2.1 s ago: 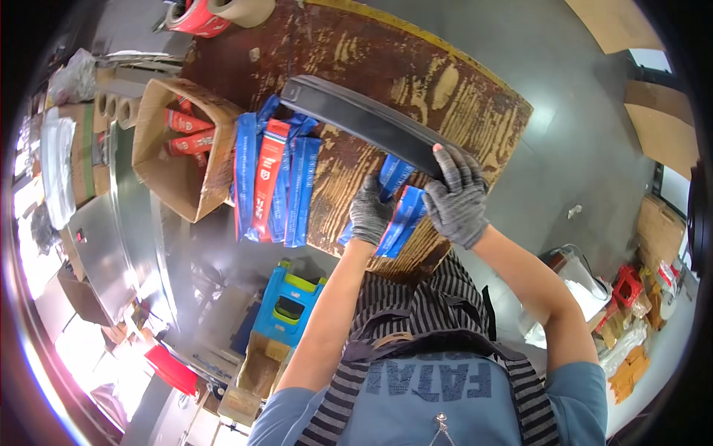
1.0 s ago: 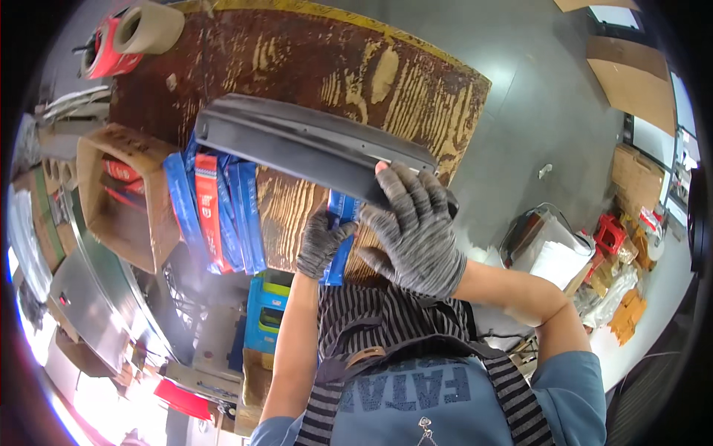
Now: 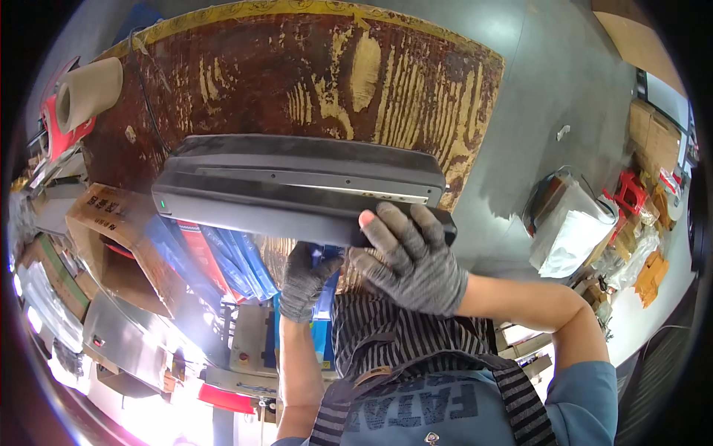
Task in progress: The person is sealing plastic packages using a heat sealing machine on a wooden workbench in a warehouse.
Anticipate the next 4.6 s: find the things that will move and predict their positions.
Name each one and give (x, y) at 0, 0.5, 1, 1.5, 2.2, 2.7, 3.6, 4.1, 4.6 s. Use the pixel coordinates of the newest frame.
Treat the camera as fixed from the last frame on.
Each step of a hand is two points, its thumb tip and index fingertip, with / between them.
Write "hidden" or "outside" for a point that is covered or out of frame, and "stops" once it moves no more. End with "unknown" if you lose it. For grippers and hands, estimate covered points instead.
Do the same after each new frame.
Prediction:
black heat sealer with hinged arm: (301, 214) (286, 176) (282, 186) (294, 183) (290, 181) (285, 185) (266, 206) (303, 216) (303, 223)
blue and red plastic package: (329, 268) (312, 274) (312, 274) (312, 274) (312, 274) (325, 241) (123, 258) stops
blue and red plastic package: hidden (201, 276) (235, 342) (354, 357) (349, 353) (331, 371) (333, 304) (330, 290) (334, 281)
left hand: (342, 261)/(327, 231) (226, 241)/(198, 246) (266, 284)/(244, 265) (362, 243)/(356, 228) (342, 230)/(341, 223) (331, 243)/(315, 223) (365, 258)/(353, 238) (342, 245)/(325, 220) (333, 253)/(321, 230)
right hand: (370, 273)/(358, 249) (365, 258)/(362, 210) (366, 259)/(362, 209) (372, 244)/(383, 228) (375, 236)/(382, 227) (375, 247)/(387, 237) (366, 277)/(369, 250) (375, 294)/(365, 271) (370, 285)/(358, 262)

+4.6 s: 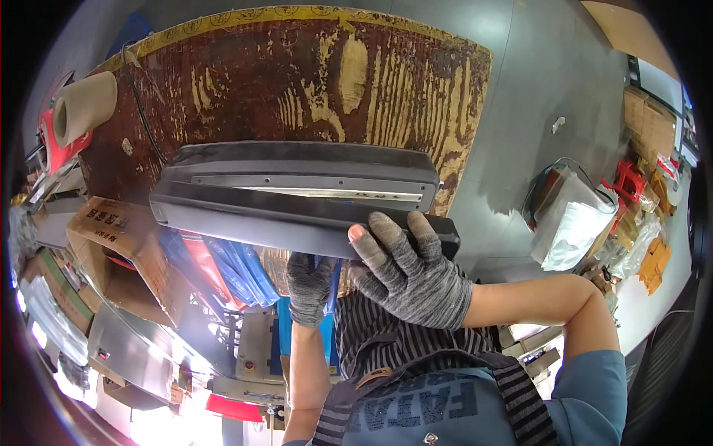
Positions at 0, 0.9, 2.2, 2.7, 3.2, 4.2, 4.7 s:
black heat sealer with hinged arm: (301, 225) (269, 191) (283, 182) (287, 176) (266, 193) (296, 221) (301, 232)
blue and red plastic package: (332, 281) (302, 303) (302, 303) (329, 252) (177, 321) hidden hidden
blue and red plastic package: (207, 268) (207, 266) (361, 267) (361, 279) (356, 295) (333, 278) (326, 285)
left hand: (333, 254)/(319, 232) (215, 242)/(180, 246) (344, 236)/(338, 226) (344, 217)/(313, 201) (200, 293)/(159, 295) (344, 247)/(334, 227) (319, 252)/(313, 234)
right hand: (370, 285)/(356, 262) (362, 261)/(349, 222) (375, 237)/(378, 227) (377, 234)/(385, 228) (379, 257)/(387, 249) (374, 302)/(361, 279) (368, 294)/(359, 278)

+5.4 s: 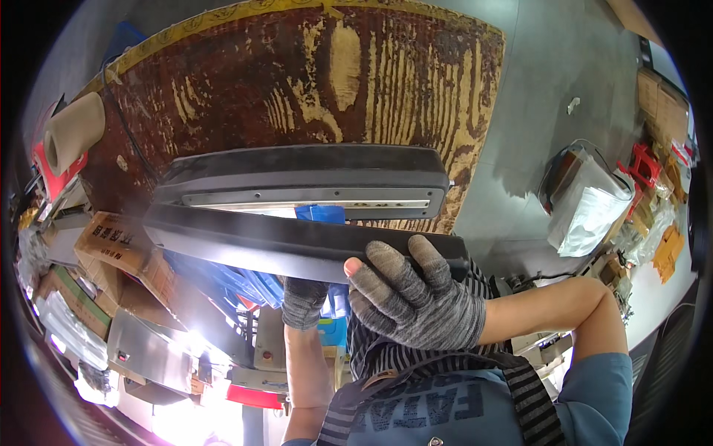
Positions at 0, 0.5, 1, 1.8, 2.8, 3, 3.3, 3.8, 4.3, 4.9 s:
black heat sealer with hinged arm: (301, 245) (261, 205) (264, 181) (281, 156) (253, 205) (268, 209) (274, 206) (262, 214) (261, 229) (265, 250)
blue and red plastic package: hidden hidden (125, 251) (137, 399) (338, 290) (357, 289) (351, 313) (341, 332) (335, 349) (366, 297)
blue and red plastic package: (334, 292) (332, 245) (331, 244) (331, 244) (331, 244) (331, 244) (331, 244) (334, 241) (299, 297) (120, 277)
left hand: (328, 257)/(318, 236) (332, 250)/(312, 233) (124, 233)/(117, 239) (136, 372)/(124, 371) (369, 285)/(359, 260) (385, 267)/(379, 246) (359, 258)/(341, 240) (343, 249)/(325, 229) (306, 320)/(277, 305) (374, 286)/(362, 255)
right hand: (372, 308)/(360, 291) (368, 281)/(353, 242) (371, 251)/(370, 204) (384, 226)/(387, 176) (368, 277)/(368, 227) (372, 271)/(376, 244) (376, 256)/(383, 245) (375, 278)/(382, 266) (385, 296)/(392, 289) (379, 313)/(379, 297)

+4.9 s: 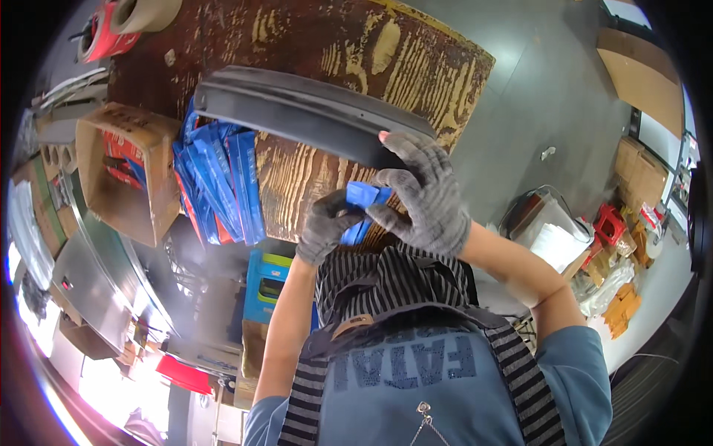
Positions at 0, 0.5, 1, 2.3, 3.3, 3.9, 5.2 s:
black heat sealer with hinged arm: (312, 125) (326, 146) (323, 153) (306, 107) (313, 115) (313, 112) (297, 108)
blue and red plastic package: (361, 212) (318, 218) (310, 222) (320, 178) (320, 178) (320, 178) (302, 229)
blue and red plastic package: hidden hidden hidden (205, 159) (354, 208) (344, 207) (331, 223)
blue and red plastic package: (246, 187) (246, 187) (246, 187) (246, 187) (246, 187) (282, 170) (283, 182)
left hand: (360, 220)/(356, 192) (302, 204)/(292, 186) (294, 212)/(285, 195) (228, 151)/(199, 152) (356, 172)/(355, 164) (305, 164)/(297, 155) (304, 231)/(279, 227)
right hand: (380, 207)/(389, 179) (369, 223)/(358, 196) (362, 217)/(352, 193) (358, 185)/(367, 128) (374, 176)/(382, 163) (372, 173)/(383, 164) (378, 171)/(385, 162)

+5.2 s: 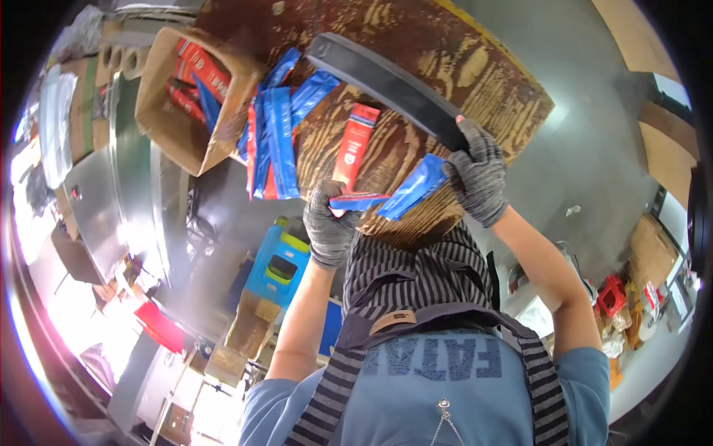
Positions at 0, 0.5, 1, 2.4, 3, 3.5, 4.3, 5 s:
black heat sealer with hinged arm: (396, 89) (400, 93) (414, 108) (398, 107) (402, 96) (411, 98) (402, 96) (403, 96)
blue and red plastic package: (356, 203) (199, 77) stops
blue and red plastic package: (413, 187) (420, 188) (392, 181) (393, 156) stops
blue and red plastic package: (352, 151) (352, 151) (352, 151) (348, 151) (352, 204) (421, 190) stops
left hand: (365, 201)/(344, 190) (319, 158)/(284, 125) (394, 179)/(388, 150) (360, 136)/(344, 122) (357, 197)/(360, 181) (423, 179)/(427, 169) (407, 155)/(381, 124) (407, 156)/(383, 127)
right hand: (448, 164)/(458, 158) (444, 164)/(454, 159) (433, 193)/(445, 164) (425, 184)/(438, 155) (432, 179)/(447, 150) (440, 167)/(452, 159) stops

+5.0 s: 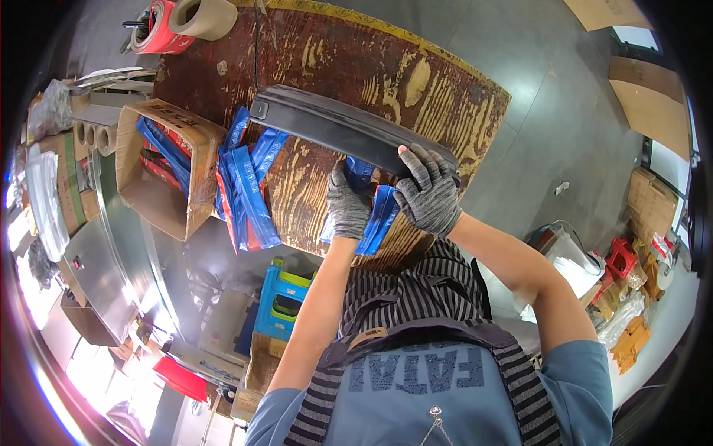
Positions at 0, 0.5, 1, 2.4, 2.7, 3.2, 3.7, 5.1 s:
black heat sealer with hinged arm: (350, 132) (338, 132) (338, 131) (356, 163) (355, 163) (344, 146) (345, 132) (340, 127)
blue and red plastic package: (349, 192) (338, 206) (170, 217) hidden hidden hidden (163, 161) (163, 161)
blue and red plastic package: (379, 220) (375, 219) (372, 224) (340, 227) (341, 224) (350, 199) stops
blue and red plastic package: (252, 198) (252, 198) (252, 198) (252, 198) (252, 198) (252, 198) (248, 188) (357, 228)
left hand: (372, 184)/(342, 161) (353, 202)/(325, 190) (193, 206)/(150, 215) (342, 208)/(336, 192) (345, 206)/(338, 191) (335, 184)/(322, 168) (263, 194)/(230, 188) (396, 188)/(395, 184)
right hand: (400, 194)/(408, 186) (403, 198)/(411, 189) (405, 190)/(413, 185) (390, 222)/(388, 202) (390, 222)/(387, 200) (387, 214)/(394, 185) (389, 210)/(397, 179) (407, 185)/(409, 178)

